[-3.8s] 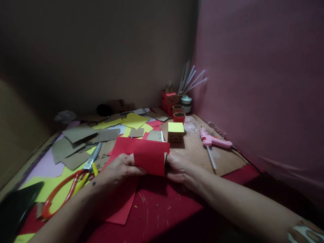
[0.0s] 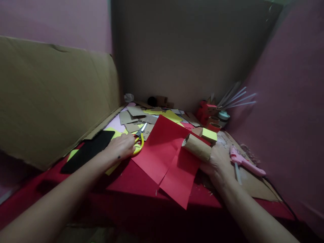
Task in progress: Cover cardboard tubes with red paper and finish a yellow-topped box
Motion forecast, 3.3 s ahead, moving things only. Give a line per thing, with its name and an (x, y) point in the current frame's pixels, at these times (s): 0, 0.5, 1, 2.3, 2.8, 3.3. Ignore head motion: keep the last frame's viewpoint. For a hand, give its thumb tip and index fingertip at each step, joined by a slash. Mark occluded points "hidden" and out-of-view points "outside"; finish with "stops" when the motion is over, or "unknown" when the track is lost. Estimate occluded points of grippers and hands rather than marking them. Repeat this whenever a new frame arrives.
brown cardboard tube: (197, 147) (199, 147) (199, 146) hidden hidden (207, 146)
large red paper sheet: (168, 155) (168, 154) (166, 153) hidden hidden (161, 149)
scissors with red and yellow handles: (138, 138) (145, 151) (157, 174) (172, 168) stops

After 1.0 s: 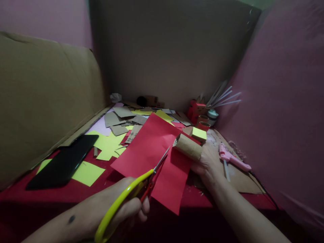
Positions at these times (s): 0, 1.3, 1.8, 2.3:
brown cardboard tube: (188, 148) hidden hidden (196, 147)
large red paper sheet: (154, 157) hidden hidden (148, 153)
scissors with red and yellow handles: (144, 181) (163, 172) stops
left hand: (146, 201)/(146, 208) (161, 196)/(164, 179) (164, 195)/(165, 168) (160, 195)/(166, 170)

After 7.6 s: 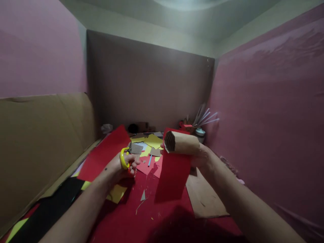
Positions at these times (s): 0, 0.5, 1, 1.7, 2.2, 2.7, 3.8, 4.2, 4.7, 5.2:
brown cardboard tube: (182, 143) (183, 150) (183, 155) (179, 165) (173, 152) (176, 157) (173, 160) (174, 159) (172, 157) (169, 156)
red paper strip: (173, 172) (177, 165) (181, 160) (177, 163) (175, 154) (177, 148) (173, 169) (174, 167) (171, 167) (169, 167)
scissors with red and yellow handles: (128, 157) (138, 171) (135, 168) stops
pink hot glue gun: (240, 181) (240, 181) (240, 181) (240, 181) (240, 181) (240, 181) (240, 181) (240, 181) (240, 181) (223, 170)
left hand: (140, 153)/(138, 161) (146, 159)/(144, 152) (177, 165)/(178, 160) (175, 167)/(174, 159) (170, 163)/(167, 155) (172, 167)/(174, 159) (169, 166)/(168, 170) (170, 166)/(169, 169) unknown

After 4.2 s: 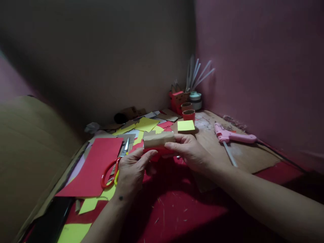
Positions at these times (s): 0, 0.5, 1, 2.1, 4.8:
brown cardboard tube: (159, 141) (157, 140) (154, 138) (157, 139) (152, 138)
red paper strip: (160, 151) (159, 151) (158, 151) (148, 147) (152, 151)
pink hot glue gun: (230, 136) (230, 136) (224, 133) (185, 148) hidden
right hand: (165, 145)/(158, 138) (185, 137)/(178, 133) (237, 139)/(225, 125) (181, 161)/(169, 145) unknown

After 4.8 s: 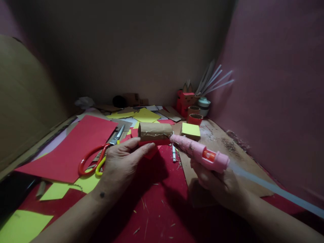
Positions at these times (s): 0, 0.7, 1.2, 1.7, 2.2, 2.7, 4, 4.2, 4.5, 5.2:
brown cardboard tube: (155, 132) (153, 131) (151, 130) (149, 125) (153, 129) (161, 137) (164, 139) stops
red paper strip: (152, 147) (153, 146) (151, 145) (150, 142) (155, 142) (161, 149) (164, 149) stops
pink hot glue gun: hidden (204, 151) (205, 150) (228, 142) (235, 147) (245, 154) stops
left hand: (156, 143)/(156, 139) (154, 141)/(153, 136) (151, 138)/(151, 134) (148, 136)/(147, 131) (152, 138)/(154, 134) (157, 147)/(157, 150) (160, 148)/(159, 157) stops

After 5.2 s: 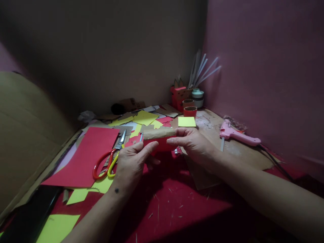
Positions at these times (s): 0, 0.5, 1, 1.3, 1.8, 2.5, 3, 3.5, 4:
brown cardboard tube: (159, 135) (159, 135) (159, 134) (161, 136) (160, 133) (157, 136) (159, 130) (158, 128) (155, 130)
red paper strip: (160, 144) (161, 145) (161, 145) (160, 146) (162, 144) (161, 147) (161, 143) (158, 140) (157, 139)
left hand: (159, 142)/(159, 151) (158, 141)/(160, 144) (158, 141)/(160, 142) (163, 145)/(164, 145) (153, 140)/(161, 146) (160, 143)/(162, 141) (155, 142)/(158, 139) (150, 141)/(152, 136) (150, 138)/(151, 133)
right hand: (167, 142)/(163, 135) (166, 141)/(163, 135) (166, 142)/(162, 136) (163, 144)/(159, 139) (170, 137)/(162, 131) (165, 141)/(161, 141) (169, 135)/(162, 130) (168, 137)/(164, 134) (165, 142)/(159, 133)

